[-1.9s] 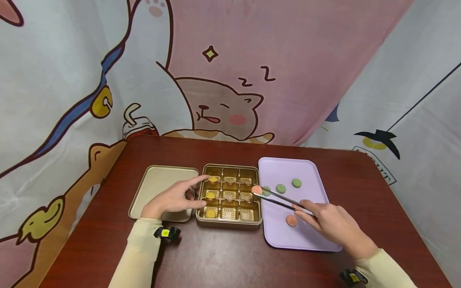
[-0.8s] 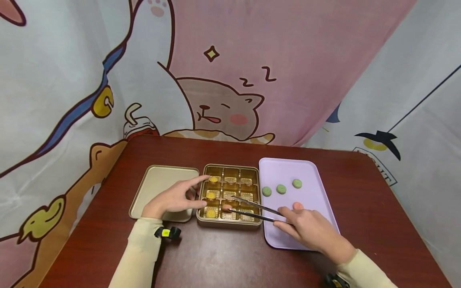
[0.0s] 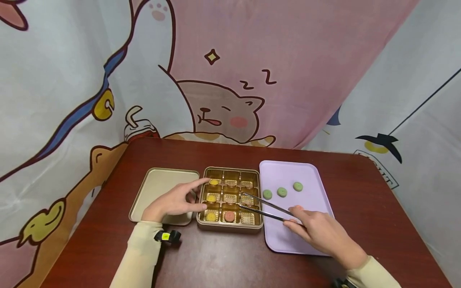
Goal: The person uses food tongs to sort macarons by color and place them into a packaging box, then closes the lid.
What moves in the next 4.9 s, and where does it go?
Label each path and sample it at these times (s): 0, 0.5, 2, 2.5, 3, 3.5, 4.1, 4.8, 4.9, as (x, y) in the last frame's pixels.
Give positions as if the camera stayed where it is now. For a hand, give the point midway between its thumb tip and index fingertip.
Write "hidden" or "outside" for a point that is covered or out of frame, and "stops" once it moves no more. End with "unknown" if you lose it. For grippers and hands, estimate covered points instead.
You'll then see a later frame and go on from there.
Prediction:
metal food tongs: (274, 211) (291, 207) (326, 225) (326, 226) (326, 226) (323, 222) (318, 212) (295, 199) (291, 198)
pink macaron: (298, 209) (298, 209) (298, 209) (298, 210) (298, 210) (296, 205) (290, 197) (267, 186) (262, 185)
right hand: (294, 222) (313, 221) (345, 239) (345, 242) (344, 242) (342, 237) (338, 226) (316, 214) (312, 213)

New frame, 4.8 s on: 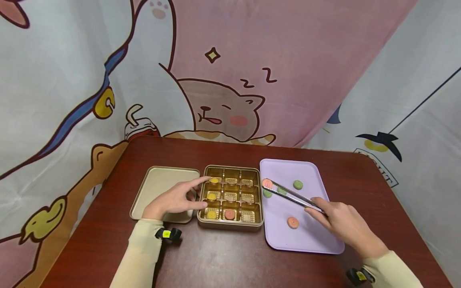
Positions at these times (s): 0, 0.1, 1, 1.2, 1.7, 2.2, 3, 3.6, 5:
metal food tongs: (295, 198) (292, 197) (264, 193) (262, 193) (261, 194) (260, 194) (267, 195) (300, 207) (320, 233)
pink macaron: (267, 184) (263, 183) (236, 183) (234, 184) (233, 185) (232, 187) (230, 197) stops
right hand: (316, 212) (313, 211) (285, 204) (284, 204) (282, 206) (282, 206) (289, 207) (323, 222) (342, 247)

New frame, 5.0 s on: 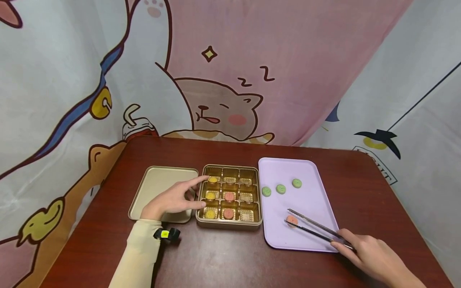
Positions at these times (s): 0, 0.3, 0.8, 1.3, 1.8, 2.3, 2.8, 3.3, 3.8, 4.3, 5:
metal food tongs: (319, 231) (320, 233) (320, 233) (318, 232) (316, 228) (310, 217) (288, 201) (270, 189) (260, 182) stops
pink macaron: (292, 221) (292, 220) (292, 219) (290, 219) (288, 212) (282, 202) (260, 187) (243, 177) (235, 171) (230, 178) (229, 179)
right hand: (341, 246) (343, 248) (342, 248) (341, 250) (337, 245) (330, 234) (309, 216) (290, 201) (279, 195) stops

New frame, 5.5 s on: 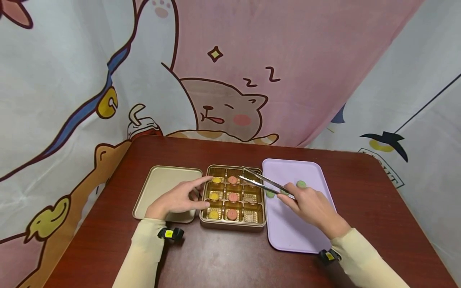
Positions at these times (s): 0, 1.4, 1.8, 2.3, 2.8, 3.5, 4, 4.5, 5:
metal food tongs: (268, 184) (308, 200) (309, 201) (310, 203) (310, 203) (310, 203) (313, 199) (310, 199) (299, 207)
green macaron: (285, 190) (285, 190) (285, 190) (285, 190) (285, 190) (285, 189) (288, 184) (284, 184) (271, 192)
right hand: (290, 198) (330, 215) (329, 216) (329, 219) (328, 220) (329, 220) (333, 215) (330, 215) (322, 224)

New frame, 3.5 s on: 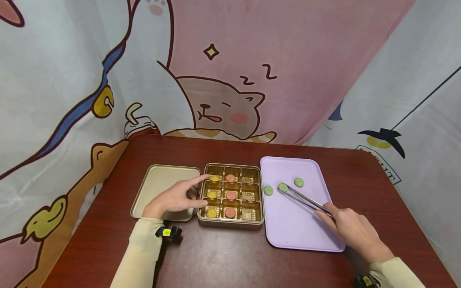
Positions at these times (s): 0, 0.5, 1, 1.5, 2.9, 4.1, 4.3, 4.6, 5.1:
metal food tongs: (308, 201) (311, 197) (307, 197) (297, 205) (282, 217) (294, 203) (296, 202) stops
green macaron: (283, 187) (285, 182) (281, 182) (269, 190) (249, 215) stops
right hand: (326, 217) (330, 212) (327, 212) (320, 221) (307, 230) (317, 219) (320, 217) stops

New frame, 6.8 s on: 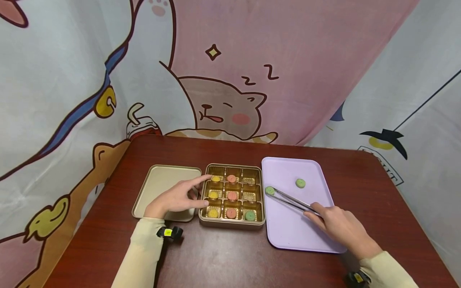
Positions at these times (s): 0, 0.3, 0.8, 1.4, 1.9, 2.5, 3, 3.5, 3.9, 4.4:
metal food tongs: (296, 203) (296, 203) (298, 202) (299, 198) (298, 196) (285, 200) (282, 202) (283, 200) (284, 199) (293, 195)
green macaron: (269, 190) (269, 191) (271, 189) (271, 183) (269, 180) (256, 186) (253, 189) (248, 195) stops
right hand: (315, 217) (315, 217) (317, 218) (321, 215) (320, 213) (306, 214) (302, 214) (304, 213) (305, 212) (314, 210)

